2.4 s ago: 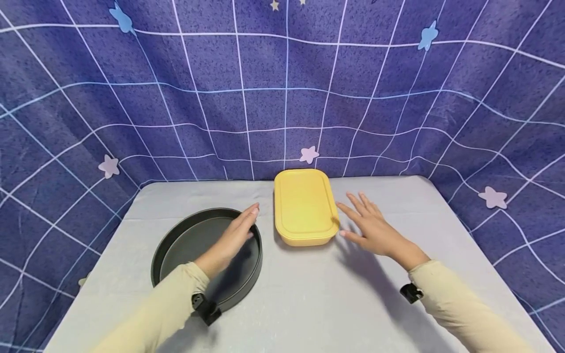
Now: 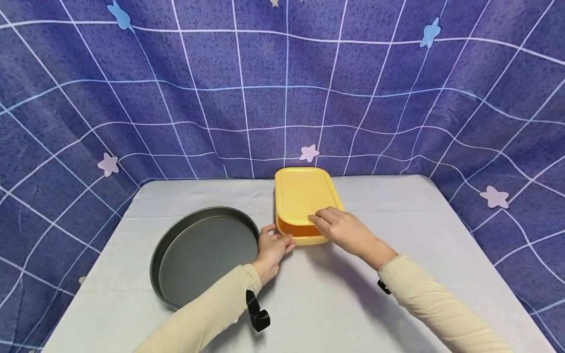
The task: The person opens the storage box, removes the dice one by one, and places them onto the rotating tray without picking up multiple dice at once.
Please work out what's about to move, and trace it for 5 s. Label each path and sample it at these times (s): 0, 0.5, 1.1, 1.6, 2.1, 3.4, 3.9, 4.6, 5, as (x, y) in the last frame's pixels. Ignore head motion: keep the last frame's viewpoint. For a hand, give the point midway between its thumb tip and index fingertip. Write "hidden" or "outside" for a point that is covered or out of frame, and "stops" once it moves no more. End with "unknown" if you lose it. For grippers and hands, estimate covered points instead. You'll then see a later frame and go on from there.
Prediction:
yellow plastic lid: (307, 196) (309, 189) (342, 166) (380, 179) (377, 203) (368, 206) stops
left hand: (280, 231) (279, 230) (279, 230) (279, 230) (279, 231) (279, 230) (281, 239) (171, 206) (158, 227)
right hand: (309, 220) (319, 203) (367, 179) (396, 202) (379, 227) (366, 239) (365, 239) (361, 216) (355, 209)

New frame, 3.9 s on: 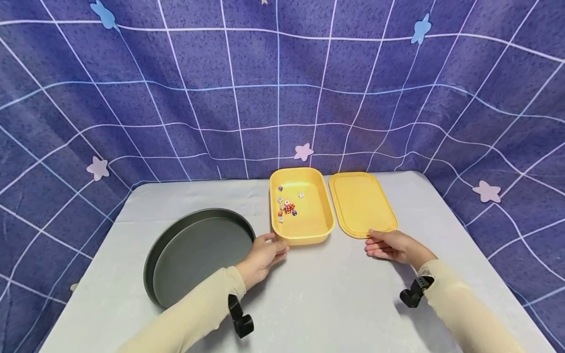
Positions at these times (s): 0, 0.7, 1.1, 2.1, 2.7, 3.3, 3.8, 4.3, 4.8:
left hand: (276, 239) (163, 210) (150, 231) (150, 249) stops
right hand: (361, 237) (356, 214) (349, 207) (336, 202) (301, 196) (290, 211) stops

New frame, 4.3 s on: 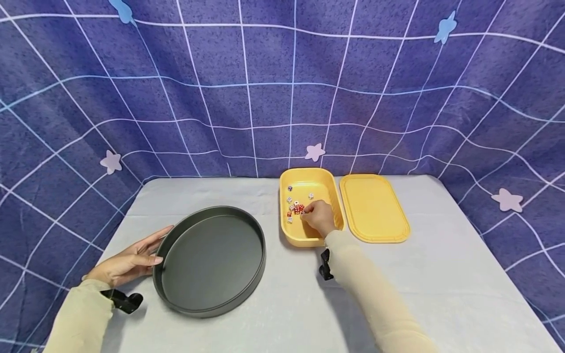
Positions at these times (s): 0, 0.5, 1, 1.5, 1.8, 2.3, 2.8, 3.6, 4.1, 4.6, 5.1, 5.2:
blue die: hidden hidden (279, 198) (242, 224) (228, 241) (225, 251) (226, 254) stops
right hand: (297, 215) (299, 212) (273, 200) (235, 225) (222, 241) (221, 250) (220, 253) (233, 228) (271, 202) (290, 210) (287, 221) (287, 222)

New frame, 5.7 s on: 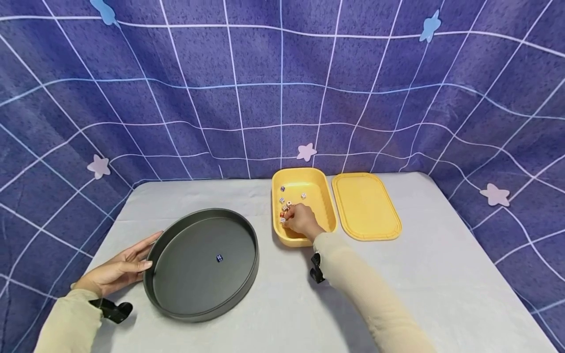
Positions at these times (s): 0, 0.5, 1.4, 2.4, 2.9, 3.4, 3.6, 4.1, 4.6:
white die: (282, 221) (283, 219) (252, 218) (212, 261) (212, 264) (214, 265) stops
right hand: (278, 224) (278, 222) (247, 219) (207, 261) (206, 265) (206, 259) (208, 251) (235, 219) (268, 201)

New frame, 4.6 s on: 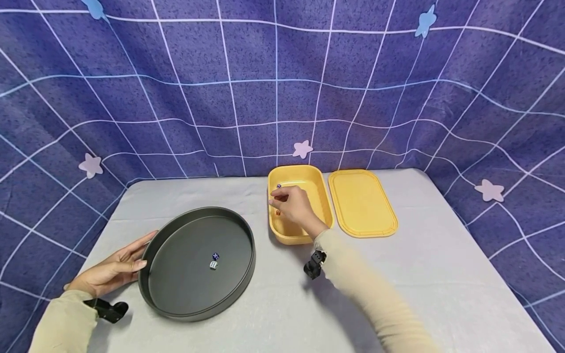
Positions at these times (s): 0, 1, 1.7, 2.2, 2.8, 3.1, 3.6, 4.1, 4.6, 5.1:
red die: (290, 205) (290, 205) (290, 205) (292, 203) (267, 190) (236, 207) (219, 240) (221, 256) stops
right hand: (264, 199) (286, 207) (285, 207) (288, 207) (262, 193) (231, 210) (214, 242) (219, 259) (216, 256) (242, 202)

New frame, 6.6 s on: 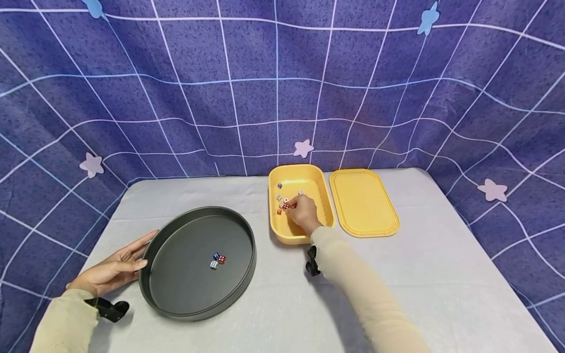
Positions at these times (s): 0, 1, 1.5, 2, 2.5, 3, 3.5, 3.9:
red die: (286, 206) (286, 205) (270, 195) (221, 228) (210, 253) (208, 256) stops
right hand: (281, 209) (282, 210) (264, 198) (216, 229) (205, 254) (203, 257) (204, 246) (228, 211)

